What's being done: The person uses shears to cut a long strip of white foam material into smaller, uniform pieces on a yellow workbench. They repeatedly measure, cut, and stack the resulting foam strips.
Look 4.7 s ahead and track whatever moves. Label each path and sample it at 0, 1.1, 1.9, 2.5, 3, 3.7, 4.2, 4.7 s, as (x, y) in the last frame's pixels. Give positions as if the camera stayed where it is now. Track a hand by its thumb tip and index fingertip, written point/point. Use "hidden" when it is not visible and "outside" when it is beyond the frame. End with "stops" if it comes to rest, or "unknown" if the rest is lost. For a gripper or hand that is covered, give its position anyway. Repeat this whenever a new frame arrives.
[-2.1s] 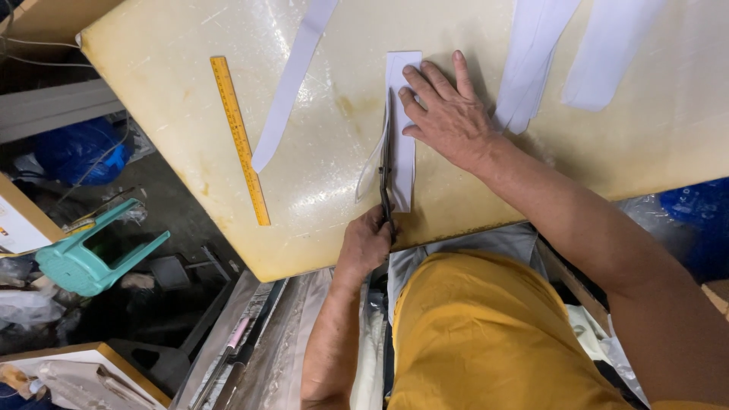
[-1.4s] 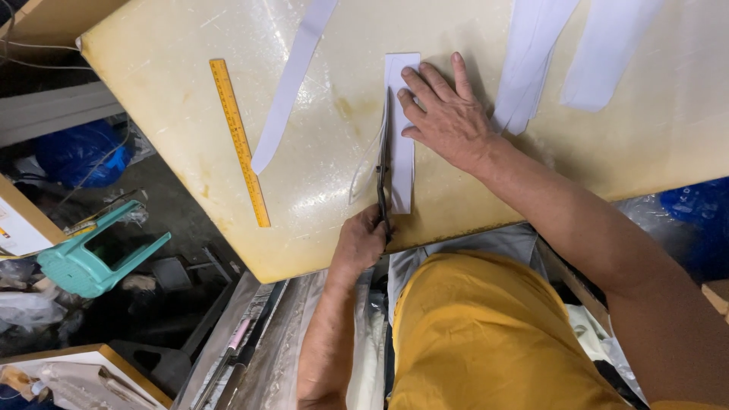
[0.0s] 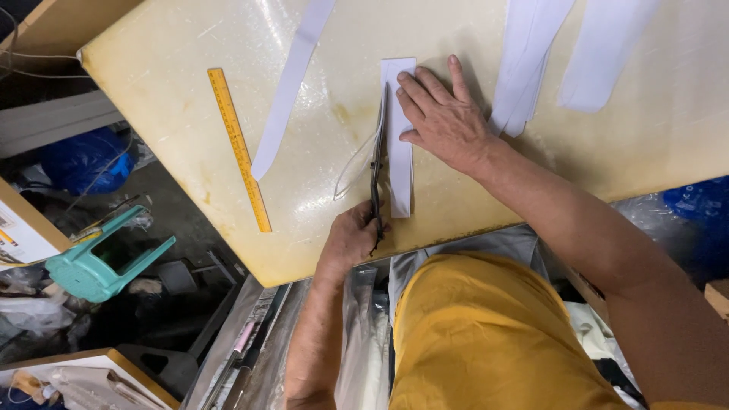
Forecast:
large metal shears: (376, 166) (373, 155) (368, 146) (367, 137) (273, 203) stops
thin white offcut: (358, 154) (360, 152) (364, 140) (353, 108) (366, 121) (366, 121) (380, 246) hidden
left hand: (375, 221)/(387, 213) (369, 212)/(379, 215) (359, 205)/(371, 207) (357, 196)/(370, 194) (304, 246)/(301, 249) (342, 205)/(327, 200) (381, 300)/(378, 300) (382, 185)/(383, 165)

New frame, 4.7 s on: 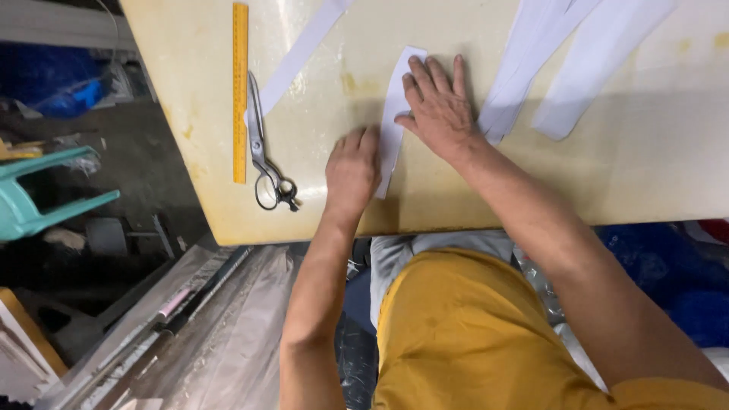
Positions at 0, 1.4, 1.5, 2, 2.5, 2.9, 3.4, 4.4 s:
folded white strip: (394, 120) (422, 94) (416, 100) (374, 135) (367, 137) (420, 89) (420, 83) (423, 81)
bunch of long white strips: (522, 63) (522, 63) (522, 63) (522, 63) (555, 34) (558, 76) stops
left hand: (370, 151)/(376, 132) (351, 69)/(349, 80) (341, 88)/(344, 97) (308, 165)/(308, 168) (314, 180)/(312, 181) (355, 138)/(358, 140) (354, 134)/(361, 138) (353, 134)/(360, 144)
right hand: (397, 120)/(407, 75) (392, 94)/(378, 78) (382, 105)/(369, 89) (341, 175)/(330, 152) (474, 123)/(480, 87) (457, 101)/(464, 69) (399, 115)/(396, 102) (374, 129)/(392, 103)

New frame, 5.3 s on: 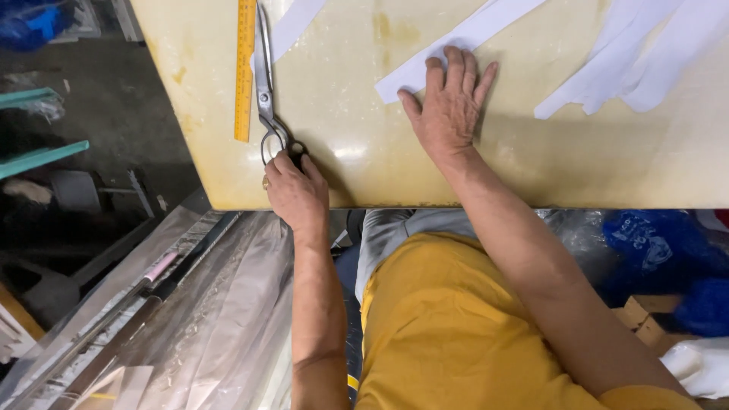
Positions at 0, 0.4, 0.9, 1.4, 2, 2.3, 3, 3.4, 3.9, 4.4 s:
large metal shears: (265, 98) (269, 104) (341, 181) (378, 177) (400, 179) (400, 178) (401, 179) (403, 178) (401, 177) (392, 175)
left hand: (304, 157)/(289, 160) (299, 161)/(288, 156) (348, 229)/(337, 227) (386, 230)/(377, 232) (417, 227)/(417, 210) (416, 226)/(421, 211) (413, 229)/(422, 213) (419, 224)/(424, 212) (417, 223)/(423, 212) (399, 227)/(411, 227)

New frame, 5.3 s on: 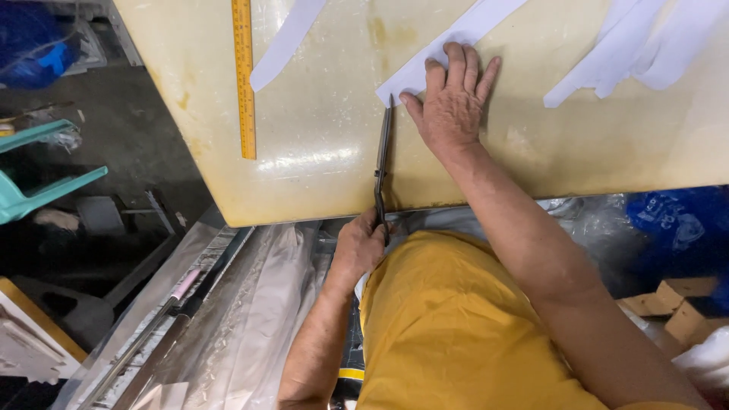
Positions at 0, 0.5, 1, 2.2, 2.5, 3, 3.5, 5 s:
large metal shears: (380, 173) (370, 169) (362, 167) (347, 153) (346, 153) (343, 149) (342, 140) (347, 132)
left hand: (381, 228)/(390, 223) (368, 223)/(371, 221) (354, 220)/(363, 212) (325, 207)/(327, 207) (322, 204)/(325, 204) (317, 196)/(324, 201) (314, 189)/(318, 192) (314, 179)/(331, 173)

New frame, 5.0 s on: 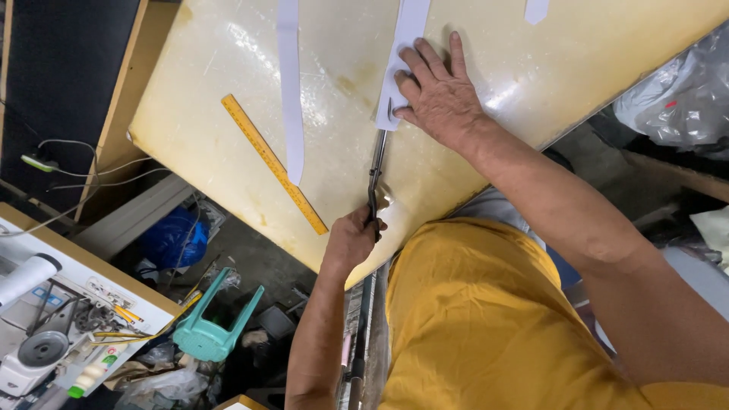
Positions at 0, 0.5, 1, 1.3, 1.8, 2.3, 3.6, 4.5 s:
large metal shears: (375, 172) (375, 167) (376, 167) (376, 169) (377, 168) (380, 164) (384, 153) (388, 143)
left hand: (371, 224)/(384, 210) (370, 218)/(382, 207) (372, 219)/(383, 209) (371, 220)/(384, 208) (372, 220)/(386, 203) (377, 217)/(390, 205) (380, 208)/(395, 191) (387, 198)/(397, 193)
right hand: (397, 115)/(399, 73) (398, 116)/(398, 73) (400, 97)/(399, 75) (399, 96)/(401, 63) (399, 99)/(412, 47) stops

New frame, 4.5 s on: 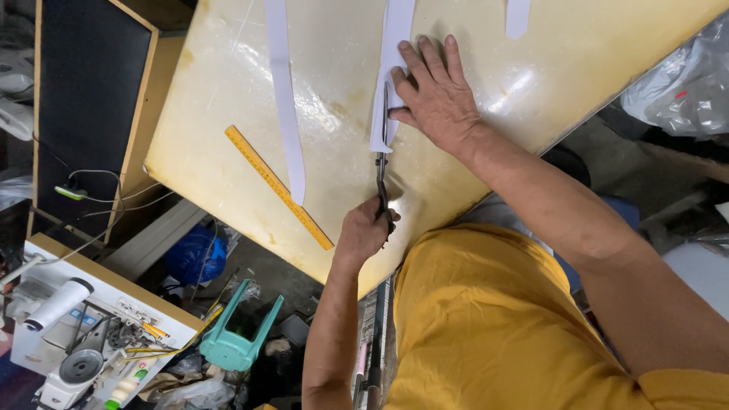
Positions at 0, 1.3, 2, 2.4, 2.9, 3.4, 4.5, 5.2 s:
large metal shears: (382, 162) (380, 160) (381, 157) (381, 158) (381, 154) (382, 149) stops
folded white strip: (393, 66) (394, 56) (396, 62) (395, 63) (395, 60) (394, 62) (394, 52) (394, 48)
left hand: (383, 215)/(394, 209) (381, 215)/(393, 201) (380, 213)/(395, 193) (382, 212)/(395, 201) (379, 205)/(398, 189) (385, 198)/(397, 185) (381, 193)/(398, 175) (381, 194)/(396, 192)
right hand: (392, 117)/(398, 71) (395, 96)/(400, 43) (396, 98)/(395, 45) (396, 98)/(396, 45) (396, 98)/(396, 46) (396, 97)/(396, 46) (395, 87)/(396, 45) (392, 73)/(394, 16)

